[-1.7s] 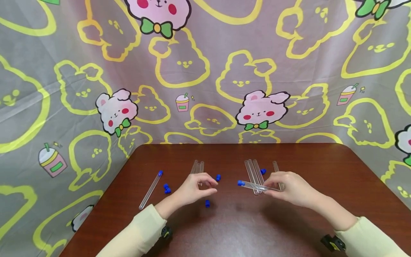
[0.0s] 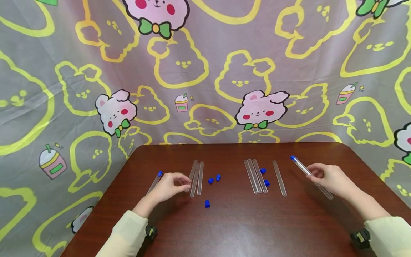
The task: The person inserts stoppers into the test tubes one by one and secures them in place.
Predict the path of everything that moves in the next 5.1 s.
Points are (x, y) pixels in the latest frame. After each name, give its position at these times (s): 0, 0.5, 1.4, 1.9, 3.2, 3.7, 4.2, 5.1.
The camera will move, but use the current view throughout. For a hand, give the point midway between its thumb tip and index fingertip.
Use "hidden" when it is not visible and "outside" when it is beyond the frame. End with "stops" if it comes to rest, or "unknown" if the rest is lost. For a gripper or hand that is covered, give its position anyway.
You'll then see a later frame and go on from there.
clear test tube with blue stopper: (311, 177) (315, 182) (311, 186) stops
blue stopper: (166, 187) (166, 187) (166, 187) (166, 187) (166, 187) (165, 187) (166, 187) (171, 178)
left hand: (190, 186) (186, 182) (182, 176) (183, 174) (166, 187) (168, 189) (167, 190) (172, 179)
right hand: (308, 176) (310, 179) (306, 183) (307, 180) (292, 176) (284, 180) (280, 179) (281, 177)

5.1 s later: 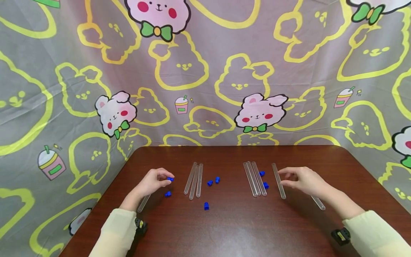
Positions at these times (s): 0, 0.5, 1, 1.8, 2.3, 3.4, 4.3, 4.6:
clear test tube: (279, 181) (279, 181) (279, 181) (283, 180) (284, 181) (275, 174) (263, 182) (260, 183)
blue stopper: (170, 179) (180, 176) (190, 175) (204, 176) (209, 178) (220, 177) (224, 176) (225, 175)
left hand: (171, 181) (180, 177) (191, 176) (206, 178) (210, 179) (220, 178) (223, 177) (224, 177)
right hand: (280, 179) (281, 177) (278, 177) (279, 179) (281, 180) (275, 176) (264, 185) (261, 185)

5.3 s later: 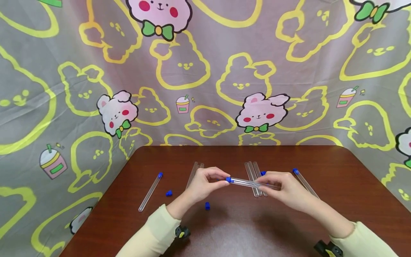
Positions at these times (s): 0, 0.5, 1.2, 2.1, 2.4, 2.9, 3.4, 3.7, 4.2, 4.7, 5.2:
clear test tube: (255, 185) (257, 186) (257, 185) (256, 190) (257, 192) (271, 190) (283, 187) (289, 185) (296, 187) (299, 190) (300, 191)
blue stopper: (229, 179) (231, 183) (232, 179) (232, 182) (234, 184) (250, 179) (263, 173) (270, 170) (277, 171) (281, 173) (281, 174)
left hand: (229, 181) (230, 183) (231, 180) (232, 184) (229, 186) (219, 191) (209, 189) (204, 187) (195, 186) (190, 186) (185, 184)
right hand: (257, 188) (257, 189) (258, 187) (257, 195) (260, 196) (271, 194) (283, 188) (287, 185) (292, 185) (295, 188) (295, 188)

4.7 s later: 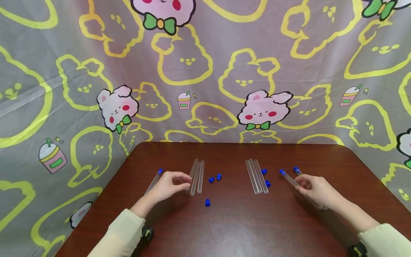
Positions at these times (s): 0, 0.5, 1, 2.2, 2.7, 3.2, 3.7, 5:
left hand: (190, 184) (185, 182) (182, 182) (170, 184) (170, 185) (168, 188) stops
right hand: (296, 187) (296, 188) (295, 189) (296, 181) (290, 176) (278, 175) (270, 174) (261, 176)

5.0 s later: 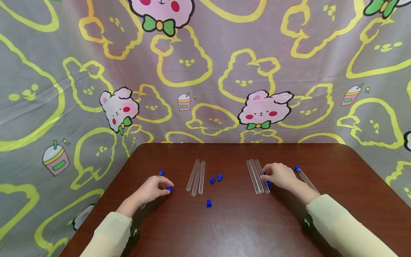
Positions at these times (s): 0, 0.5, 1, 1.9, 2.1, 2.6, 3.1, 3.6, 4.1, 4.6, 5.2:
clear test tube: (263, 176) (262, 176) (260, 176) (260, 166) (263, 167) (263, 179) (260, 181) (256, 184) (253, 184) stops
blue stopper: (170, 189) (171, 188) (179, 190) (202, 177) (208, 176) (218, 176) (223, 175) (224, 177) (226, 179) stops
left hand: (171, 190) (173, 190) (180, 191) (203, 179) (209, 178) (218, 178) (222, 177) (224, 178) (225, 179) stops
right hand: (262, 176) (260, 177) (260, 178) (264, 171) (267, 172) (269, 184) (266, 186) (263, 187) (260, 188) stops

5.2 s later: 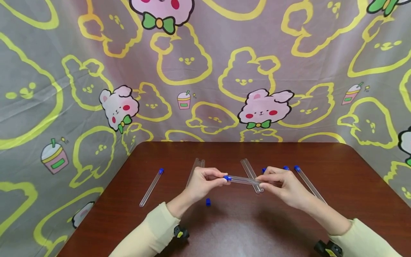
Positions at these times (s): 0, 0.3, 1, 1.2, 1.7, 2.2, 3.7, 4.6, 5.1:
clear test tube: (252, 181) (253, 183) (253, 181) (253, 181) (253, 185) (254, 182) (266, 184) (282, 178) (285, 181)
blue stopper: (227, 178) (227, 180) (228, 177) (227, 179) (227, 185) (228, 180) (245, 171) (262, 161) (266, 162)
left hand: (227, 179) (227, 180) (229, 178) (228, 179) (228, 184) (229, 180) (215, 187) (199, 181) (192, 180)
right hand: (258, 184) (258, 185) (258, 183) (258, 184) (258, 187) (259, 186) (270, 188) (282, 181) (283, 181)

